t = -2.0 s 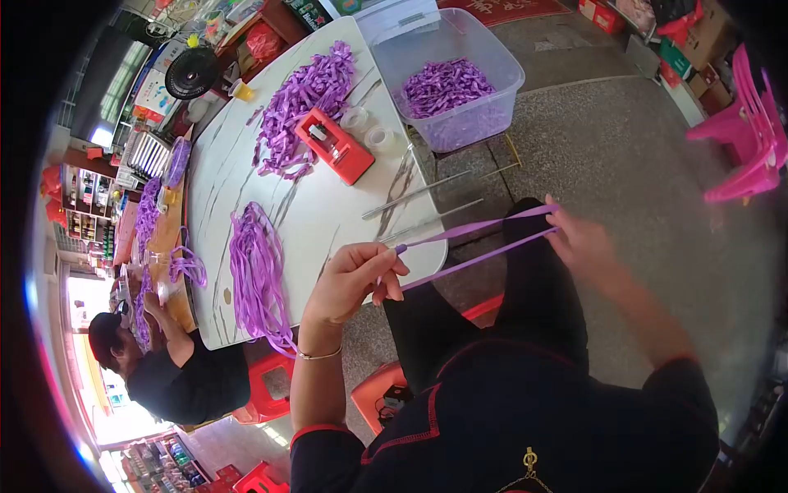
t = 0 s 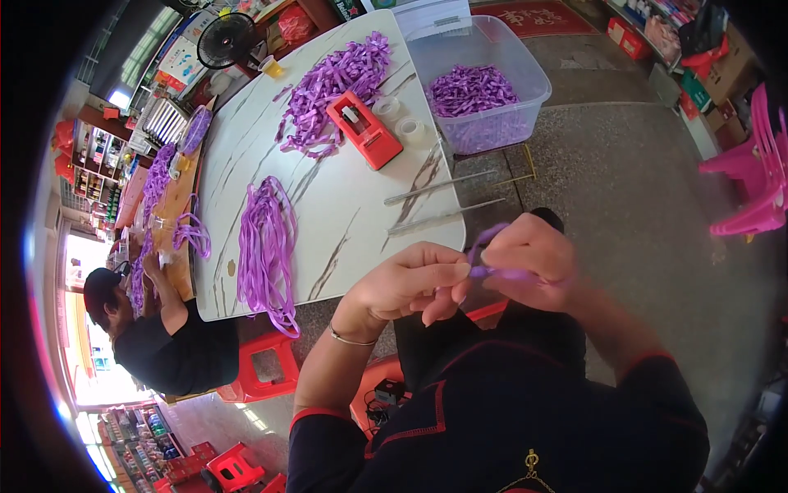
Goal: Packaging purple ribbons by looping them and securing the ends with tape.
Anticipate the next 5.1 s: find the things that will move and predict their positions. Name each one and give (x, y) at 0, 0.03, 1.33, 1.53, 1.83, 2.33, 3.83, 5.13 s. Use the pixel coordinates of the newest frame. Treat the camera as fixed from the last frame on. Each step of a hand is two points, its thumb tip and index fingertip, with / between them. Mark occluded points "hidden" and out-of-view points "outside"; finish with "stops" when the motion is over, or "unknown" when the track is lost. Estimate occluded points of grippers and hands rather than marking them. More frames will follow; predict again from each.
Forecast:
purple ribbon loop: (483, 261) (482, 266) (483, 271) (474, 276) (490, 283) (479, 267) (510, 173) (492, 237)
left hand: (466, 265)/(456, 298) (465, 265)/(454, 299) (466, 263)/(454, 295) (467, 263)/(456, 291) (473, 274)/(467, 291) (468, 266)/(462, 286) (452, 173)/(453, 166) (477, 172)/(469, 173)
right hand: (490, 280)/(487, 249) (490, 278)/(486, 255) (491, 277)/(500, 261) (496, 272)/(501, 260) (493, 267)/(499, 285) (490, 267)/(492, 278) (510, 180)/(506, 187) (508, 309)/(504, 309)

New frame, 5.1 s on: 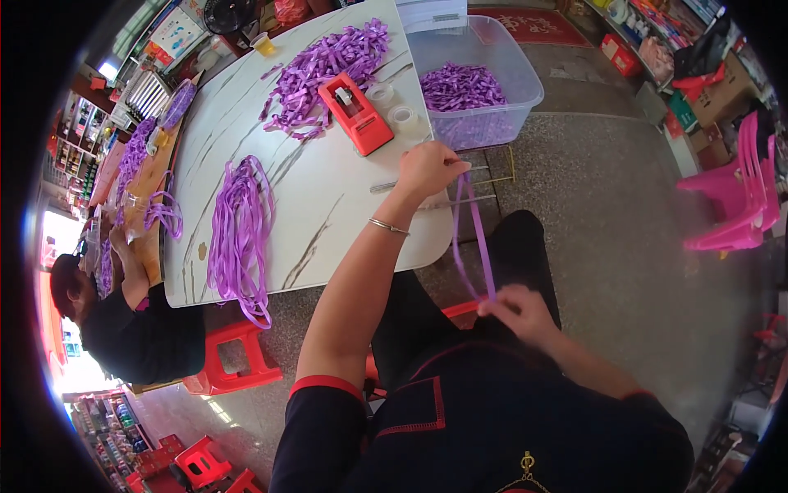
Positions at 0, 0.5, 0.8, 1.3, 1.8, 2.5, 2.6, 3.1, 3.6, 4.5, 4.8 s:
purple ribbon loop: (478, 234) (489, 263) (486, 263) (485, 264) (482, 266) (499, 161) (484, 118) (462, 163) (477, 228) (468, 194) (468, 191)
right hand: (491, 308)/(486, 307) (503, 367)/(500, 363) (501, 365)/(494, 364) (501, 366)/(492, 367) (499, 371)/(489, 368) (541, 119)/(509, 114) (501, 44)/(473, 53) (446, 117)/(440, 126) (491, 293)/(481, 288) (471, 189)/(464, 195) (474, 208)/(473, 210)

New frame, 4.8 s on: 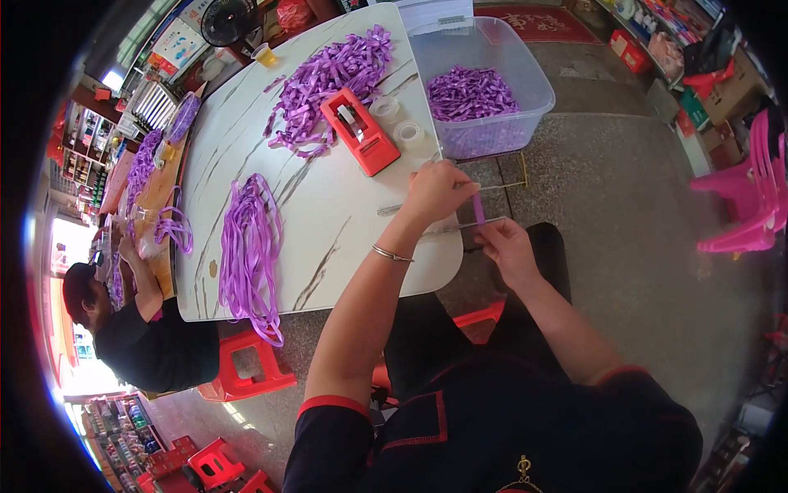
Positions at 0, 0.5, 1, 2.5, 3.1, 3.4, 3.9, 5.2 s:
left hand: (473, 189)/(466, 188) (464, 231)/(471, 237) (470, 246)/(480, 229) (475, 253)/(488, 227) (474, 252)/(483, 229) (473, 253)/(482, 230) (474, 254)/(483, 229) (467, 255)/(483, 228)
right hand: (484, 226)/(483, 229) (481, 226)/(478, 231) (490, 232)/(489, 244) (405, 154)/(415, 149) (475, 202)/(489, 204) (470, 203)/(483, 205) (468, 211)/(480, 207) (476, 206)/(462, 207)

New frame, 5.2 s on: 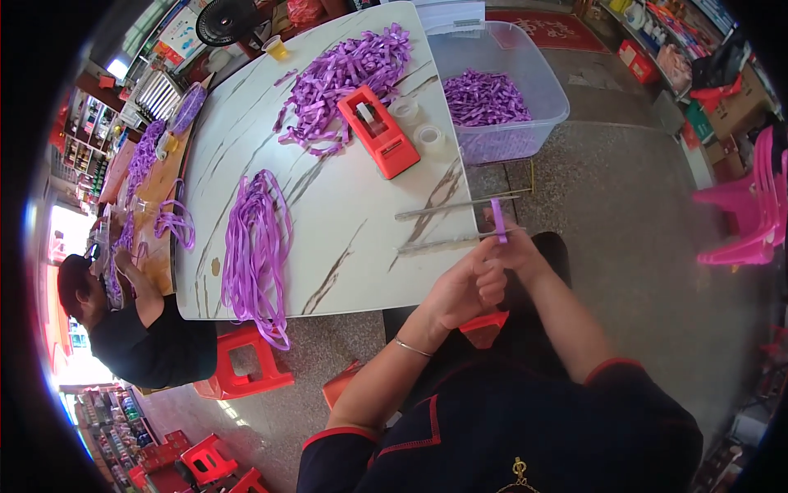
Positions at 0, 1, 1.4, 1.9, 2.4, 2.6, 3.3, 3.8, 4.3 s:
purple ribbon loop: (499, 219) (500, 219) (499, 219) (498, 219) (501, 219) (500, 220) (499, 219) (582, 212) (480, 242)
left hand: (489, 263)/(505, 237) (490, 264)/(504, 236) (490, 261)/(502, 237) (490, 264)/(505, 237) (490, 263)/(504, 237) (490, 264)/(504, 237) (490, 262)/(505, 236) (509, 277)/(512, 242) (465, 247)/(467, 229)
right hand: (492, 212)/(478, 213) (520, 201)/(506, 216) (495, 216)/(487, 217) (494, 211)/(484, 223) (506, 211)/(518, 214) (508, 214)/(508, 219) (503, 206)/(488, 209) (578, 199)/(565, 195) (486, 254)/(479, 244)

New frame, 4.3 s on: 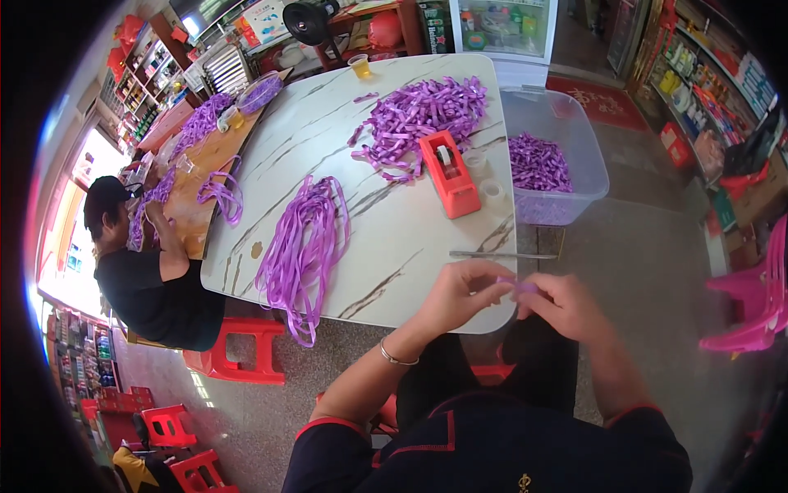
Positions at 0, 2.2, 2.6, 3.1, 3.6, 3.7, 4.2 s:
purple ribbon loop: hidden hidden hidden hidden (376, 190) (371, 179) (373, 102)
bundle of long purple ribbons: (304, 250) (304, 250) (310, 243) (361, 251) stops
left hand: (506, 289)/(510, 275) (191, 152)/(180, 118) (337, 201)/(304, 195) (384, 228)/(372, 195) (358, 193)/(355, 189) (351, 178)/(347, 174) (363, 65)/(373, 66)

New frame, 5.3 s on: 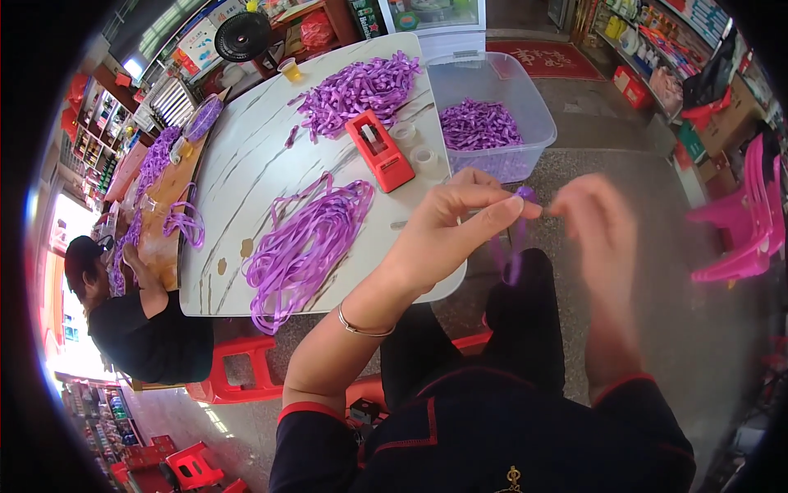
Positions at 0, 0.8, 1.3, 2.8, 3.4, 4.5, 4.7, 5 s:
purple ribbon loop: (515, 228) (479, 241) (491, 263) (480, 300) (507, 231) (480, 263) (486, 281) (491, 296)
left hand: (516, 214)/(529, 214) (397, 215)/(414, 242) (408, 280)/(412, 301) (471, 290)/(465, 307) (455, 210)/(458, 203) (478, 209)/(466, 207) stops
right hand: (558, 204)/(552, 200) (542, 285)/(541, 274) (556, 279)/(571, 226) (497, 289)/(489, 295) (516, 221)/(511, 227) (488, 312)/(483, 314) (498, 357)/(495, 357) (503, 389)/(500, 384)

